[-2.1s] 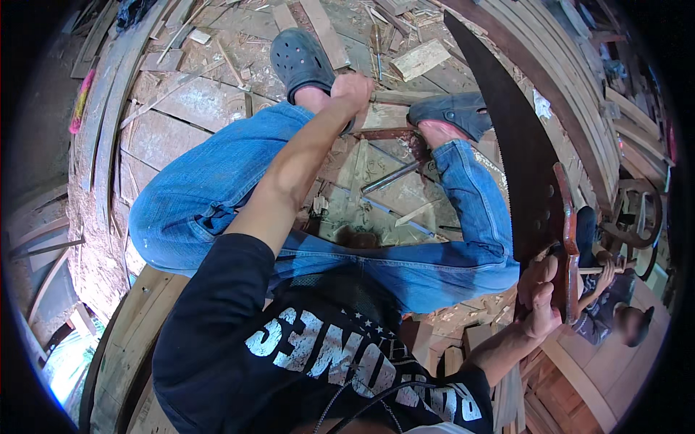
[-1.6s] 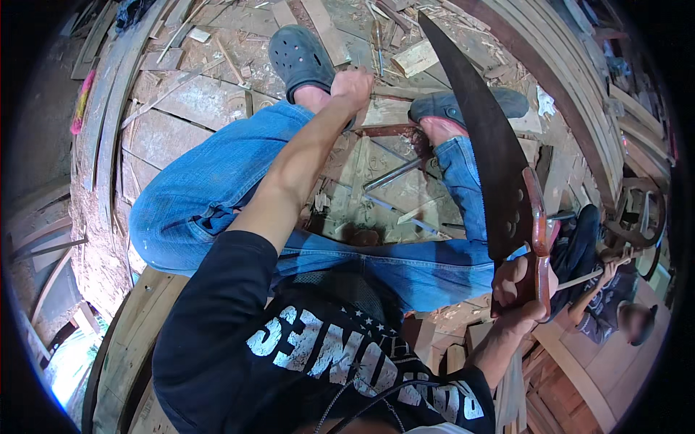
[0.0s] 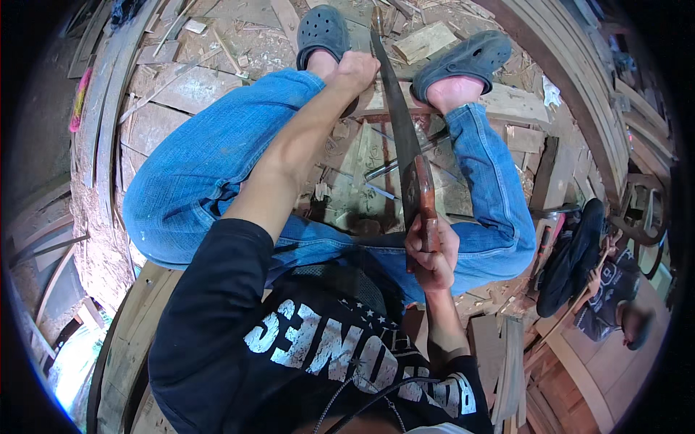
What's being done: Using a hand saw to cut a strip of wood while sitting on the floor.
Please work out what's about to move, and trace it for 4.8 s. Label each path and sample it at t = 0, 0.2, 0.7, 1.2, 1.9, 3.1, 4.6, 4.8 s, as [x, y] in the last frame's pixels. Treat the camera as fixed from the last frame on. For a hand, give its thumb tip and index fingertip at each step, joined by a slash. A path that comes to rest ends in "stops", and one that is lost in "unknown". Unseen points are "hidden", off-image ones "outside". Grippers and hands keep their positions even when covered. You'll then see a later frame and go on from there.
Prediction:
hand saw with reddish-brown handle: [406, 146] [404, 145] [404, 144] [404, 140] [396, 134] [387, 153] [388, 146] [385, 142]
right hand: [424, 257]/[419, 226] [422, 252]/[416, 225] [419, 248]/[415, 223] [417, 240]/[414, 216] [410, 234]/[403, 212] [394, 259]/[388, 238] [394, 244]/[389, 230] [392, 242]/[388, 228]

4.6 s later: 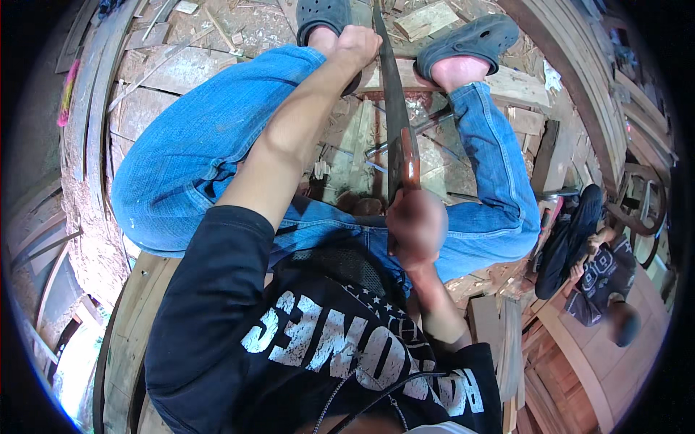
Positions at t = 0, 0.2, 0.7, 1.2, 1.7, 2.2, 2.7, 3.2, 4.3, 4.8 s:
right hand: [406, 223]/[399, 208] [403, 220]/[398, 206] [401, 215]/[396, 201] [400, 213]/[395, 200] [407, 214]/[400, 204] [403, 210]/[397, 201] [408, 209]/[402, 203] [403, 209]/[399, 207] [396, 192]/[393, 192] [399, 203]/[400, 205]

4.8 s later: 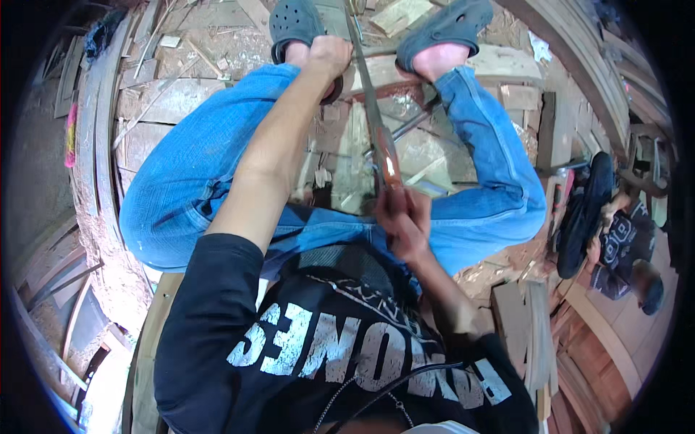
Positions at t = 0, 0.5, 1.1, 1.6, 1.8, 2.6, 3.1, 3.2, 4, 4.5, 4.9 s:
hand saw with reddish-brown handle: [375, 117] [385, 115] [377, 105] [385, 129] [376, 122] [392, 117] [390, 108] [388, 134] [453, 124] [462, 129] [476, 124]
left hand: [348, 52]/[345, 53] [345, 50]/[342, 50] [345, 53]/[342, 53] [351, 52]/[347, 53] [347, 53]/[344, 53] [352, 50]/[348, 52] [346, 51]/[344, 51] [348, 53]/[344, 51] [343, 65]/[341, 62] [349, 47]/[344, 46] [374, 12]/outside
right hand: [394, 198]/[396, 200] [394, 188]/[388, 194] [389, 198]/[387, 202] [409, 213]/[408, 219] [400, 214]/[401, 214] [402, 193]/[396, 194] [399, 204]/[398, 206] [407, 215]/[405, 217] [476, 260]/[467, 232] [473, 273]/[468, 240] [480, 271]/[476, 240]

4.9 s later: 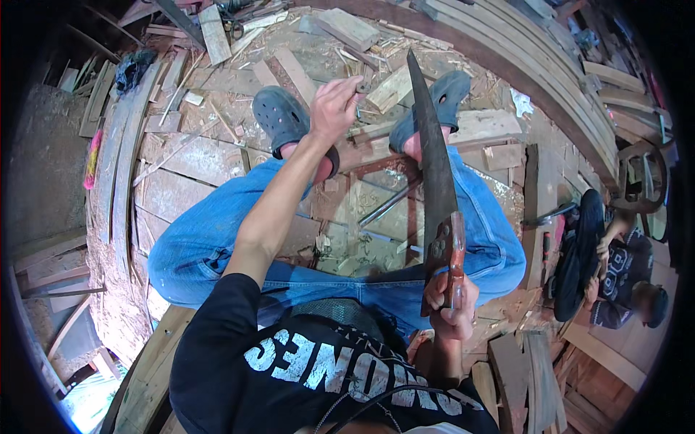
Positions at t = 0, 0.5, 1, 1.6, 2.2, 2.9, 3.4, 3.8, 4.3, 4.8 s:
hand saw with reddish-brown handle: [438, 190] [431, 200] [419, 203] [446, 181] [438, 189] [451, 171] [447, 166] [445, 167] [447, 175] [425, 174]
short wooden strip: [374, 131] [374, 131] [370, 131] [333, 93] [340, 101] [366, 128] [367, 116] [372, 114] [398, 109] [380, 131]
left hand: [359, 97]/[361, 80] [355, 142]/[341, 127] [359, 143]/[347, 137] [342, 88]/[340, 81] [311, 75]/[344, 68] [409, 177]/[388, 96] [407, 144]/[391, 103] [385, 115]/[375, 117] [405, 114]/[397, 108] [387, 138]/[387, 129]
right hand: [448, 312]/[444, 287] [440, 316]/[435, 291] [430, 323]/[428, 300] [450, 311]/[449, 285] [450, 339]/[450, 313] [458, 323]/[456, 298] [461, 314]/[456, 289] [459, 308]/[455, 286] [458, 302]/[450, 268] [428, 268]/[427, 251]

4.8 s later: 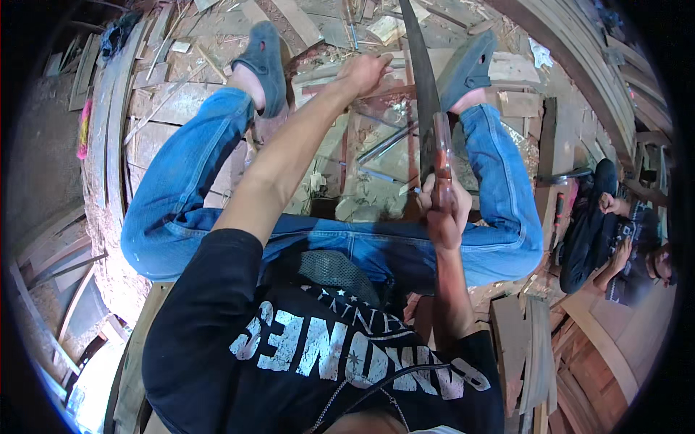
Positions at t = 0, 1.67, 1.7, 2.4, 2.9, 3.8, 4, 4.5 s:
hand saw with reddish-brown handle: [428, 103] [375, 100] [375, 101] [373, 103] [375, 99] [372, 116] [371, 105] [373, 101]
short wooden strip: [378, 62] [358, 70] [358, 70] [360, 69] [361, 71] [353, 72] [355, 75] [359, 73]
left hand: [386, 70]/[386, 61] [355, 76]/[350, 71] [355, 76]/[351, 71] [352, 74]/[352, 71] [348, 81]/[348, 81] [350, 73]/[348, 74] stops
right hand: [431, 214]/[430, 193] [384, 141]/[385, 172] [384, 141]/[386, 172] [378, 146]/[379, 177] [377, 141]/[383, 173] [379, 152]/[383, 182] [376, 146]/[380, 173] [367, 145]/[371, 167]

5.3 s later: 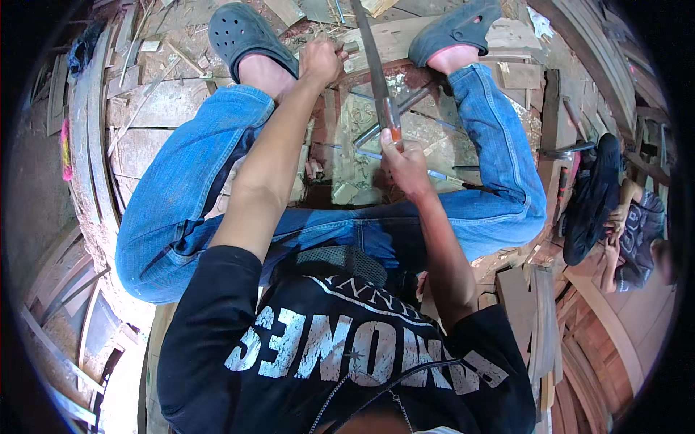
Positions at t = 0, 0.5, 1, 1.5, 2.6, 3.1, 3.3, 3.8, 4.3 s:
hand saw with reddish-brown handle: [379, 85] [381, 82] [391, 88] [382, 86] [345, 57] [339, 63] [341, 59] [342, 60] [359, 61]
left hand: [346, 54]/[339, 50] [343, 54]/[340, 48] [333, 53]/[336, 48] [328, 50]/[330, 44] [329, 46]/[324, 35] [332, 46]/[325, 40] [328, 46]/[321, 41] [326, 48]/[320, 49] [333, 46]/[329, 54]
right hand: [383, 134]/[391, 165] [382, 132]/[390, 165] [384, 141]/[389, 170] [371, 140]/[373, 166] [305, 149]/[310, 169] [297, 163]/[308, 176] [291, 166]/[304, 181] [296, 160]/[303, 165] [306, 162]/[314, 152]

